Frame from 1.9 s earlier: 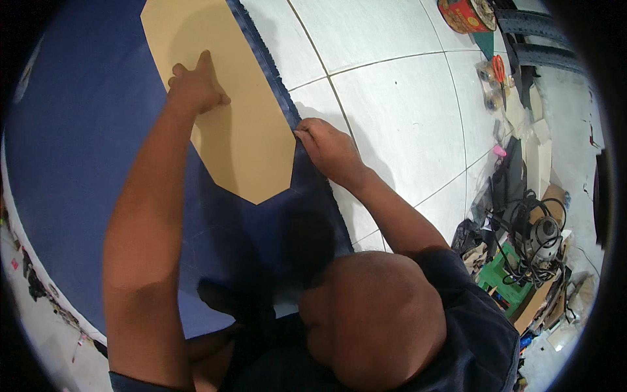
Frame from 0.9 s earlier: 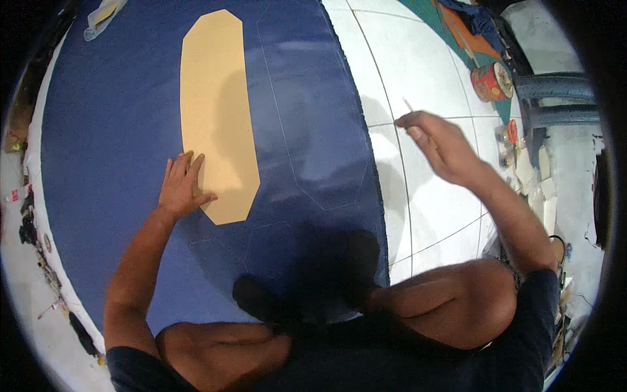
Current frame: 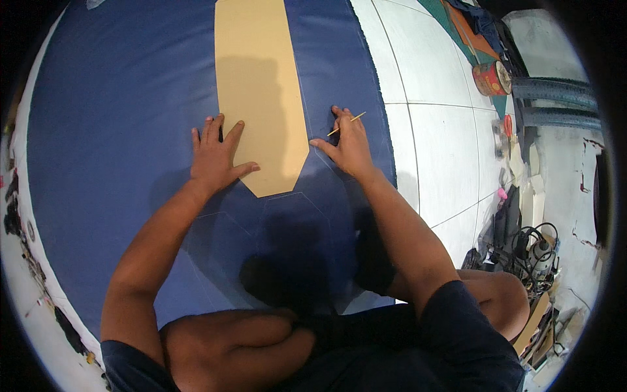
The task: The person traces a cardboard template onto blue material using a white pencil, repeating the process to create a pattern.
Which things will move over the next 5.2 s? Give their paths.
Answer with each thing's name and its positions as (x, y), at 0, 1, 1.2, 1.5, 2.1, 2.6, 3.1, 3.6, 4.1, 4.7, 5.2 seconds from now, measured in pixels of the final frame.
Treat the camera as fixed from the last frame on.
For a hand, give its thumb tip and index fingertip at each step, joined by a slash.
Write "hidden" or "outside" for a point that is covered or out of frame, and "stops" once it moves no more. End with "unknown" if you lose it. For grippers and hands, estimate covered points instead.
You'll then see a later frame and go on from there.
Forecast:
left hand: (255, 167)/(239, 122) (245, 181)/(232, 128) (242, 181)/(230, 128) (242, 181)/(230, 128) (241, 182)/(230, 134) (242, 181)/(231, 133) (242, 181)/(229, 131) (240, 179)/(228, 128) (243, 175)/(248, 123) (245, 175)/(258, 122) (246, 175)/(259, 121)
right hand: (314, 142)/(337, 117) (310, 146)/(335, 120) (319, 134)/(341, 127) (312, 142)/(341, 112) (311, 145)/(336, 134) (310, 147)/(336, 130) (311, 146)/(336, 125) (311, 143)/(336, 132) stops

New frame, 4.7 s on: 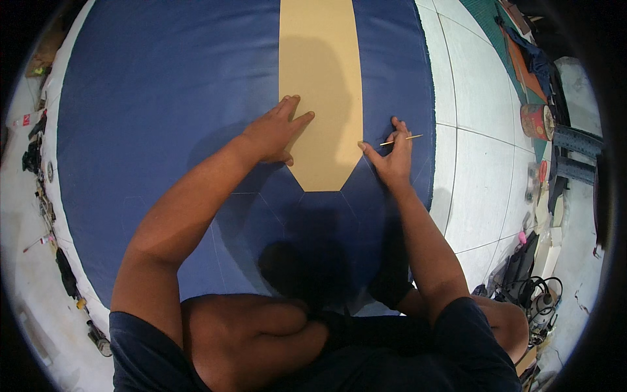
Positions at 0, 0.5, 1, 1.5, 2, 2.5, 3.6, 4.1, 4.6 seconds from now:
thin marking pencil: (401, 140) (400, 139) (379, 136) (314, 184) (316, 185) (301, 164) (354, 186) (350, 189) (372, 154)
left hand: (287, 162)/(310, 113) (288, 162)/(311, 112) (288, 161)/(311, 115) (289, 154)/(312, 112) (288, 149)/(313, 113) (291, 142)/(313, 112) (309, 165)/(310, 113) stops
right hand: (363, 145)/(390, 136) (363, 144)/(389, 138) (370, 125)/(356, 125) (312, 191)/(309, 184) (314, 190)/(314, 184) (296, 167)/(295, 159) (353, 192)/(353, 186) (348, 192)/(349, 187) (368, 156)/(370, 152)

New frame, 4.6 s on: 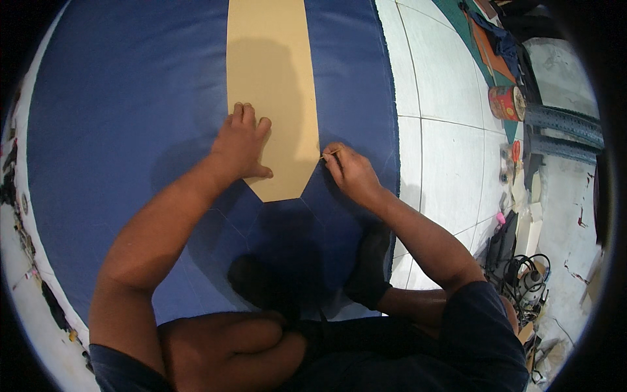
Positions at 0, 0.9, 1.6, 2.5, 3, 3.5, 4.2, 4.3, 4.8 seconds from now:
thin marking pencil: (330, 155) (246, 100) (236, 159) (226, 35) (227, 36) outside outside outside outside
left hand: (264, 174)/(261, 122) (281, 161)/(269, 130) (299, 153)/(288, 146) (298, 139)/(276, 126) (293, 62)/(274, 50) (296, 66)/(274, 49) (296, 71)/(272, 54) (296, 71)/(273, 53) (296, 71)/(274, 48)
right hand: (327, 157)/(328, 153) (244, 111)/(245, 108) (237, 166)/(235, 163) (226, 39)/(229, 40) (225, 40)/(228, 41) outside outside outside outside

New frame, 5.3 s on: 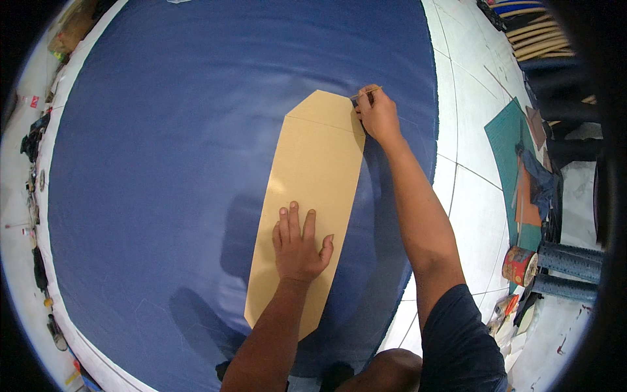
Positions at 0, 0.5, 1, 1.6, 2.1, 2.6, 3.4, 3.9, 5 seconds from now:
tan octagonal cardboard template: (308, 211) (308, 211) (308, 211) (308, 211) (224, 201) (202, 212) stops
thin marking pencil: (365, 92) (362, 96) (371, 130) (398, 173) (345, 325) (368, 326) (381, 282) (299, 299) (234, 258)
left hand: (327, 237)/(310, 211) (325, 237)/(308, 211) (324, 235)/(308, 210) (320, 230)/(303, 205) (234, 231)/(221, 194) (186, 303)/(177, 280) (159, 286)/(146, 271) (159, 286)/(144, 270) (138, 275)/(138, 251)
right hand: (360, 91)/(362, 91) (357, 98)/(359, 96) (371, 133)/(371, 128) (401, 174)/(394, 168) (337, 338)/(336, 331) (359, 333)/(359, 326) (369, 296)/(380, 287) (282, 308)/(295, 296) (219, 267)/(231, 254)

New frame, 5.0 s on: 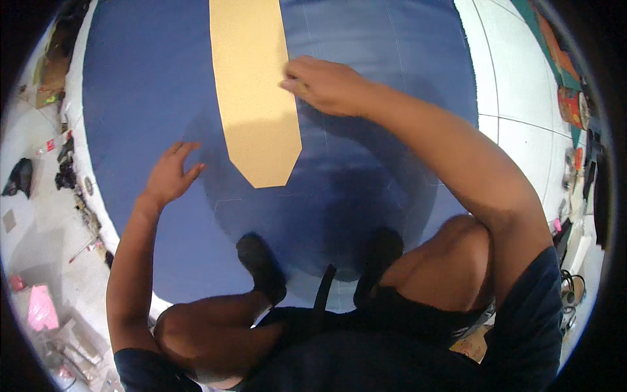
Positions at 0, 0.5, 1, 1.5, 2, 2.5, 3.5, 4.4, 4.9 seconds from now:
tan octagonal cardboard template: (254, 71) (258, 81) (271, 84) (275, 82) stops
thin marking pencil: (297, 80) (383, 93) (378, 153) (368, 150) (365, 150) (358, 166) stops
left hand: (202, 167)/(197, 144) (251, 154)/(244, 110) (263, 161)/(256, 114) (262, 160)/(256, 112) (254, 159)/(247, 111) stops
right hand: (284, 90)/(293, 84) (359, 98)/(373, 94) (347, 152)/(374, 134) (330, 154)/(359, 142) (328, 153)/(359, 139) (319, 167)/(346, 166) stops

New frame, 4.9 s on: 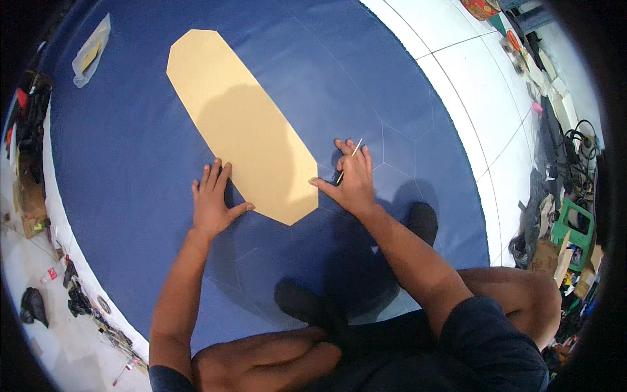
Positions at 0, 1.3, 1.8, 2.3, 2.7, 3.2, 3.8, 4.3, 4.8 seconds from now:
thin marking pencil: (349, 161) (363, 149) (270, 203) (266, 207) (275, 210) (305, 219) (307, 219) (334, 196) (326, 195)
left hand: (249, 208)/(226, 165) (256, 203)/(244, 157) (256, 200)/(246, 154) (255, 199)/(246, 153) (256, 199)/(246, 152) (256, 200)/(246, 152) (255, 202)/(245, 154) (251, 204)/(250, 148) (250, 205)/(253, 147)
right hand: (316, 182)/(340, 168) (330, 161)/(343, 142) (267, 209)/(263, 203) (266, 213)/(262, 207) (274, 216)/(272, 210) (302, 224)/(299, 220) (305, 225)/(304, 219) (330, 202)/(329, 196) (323, 199)/(325, 192)

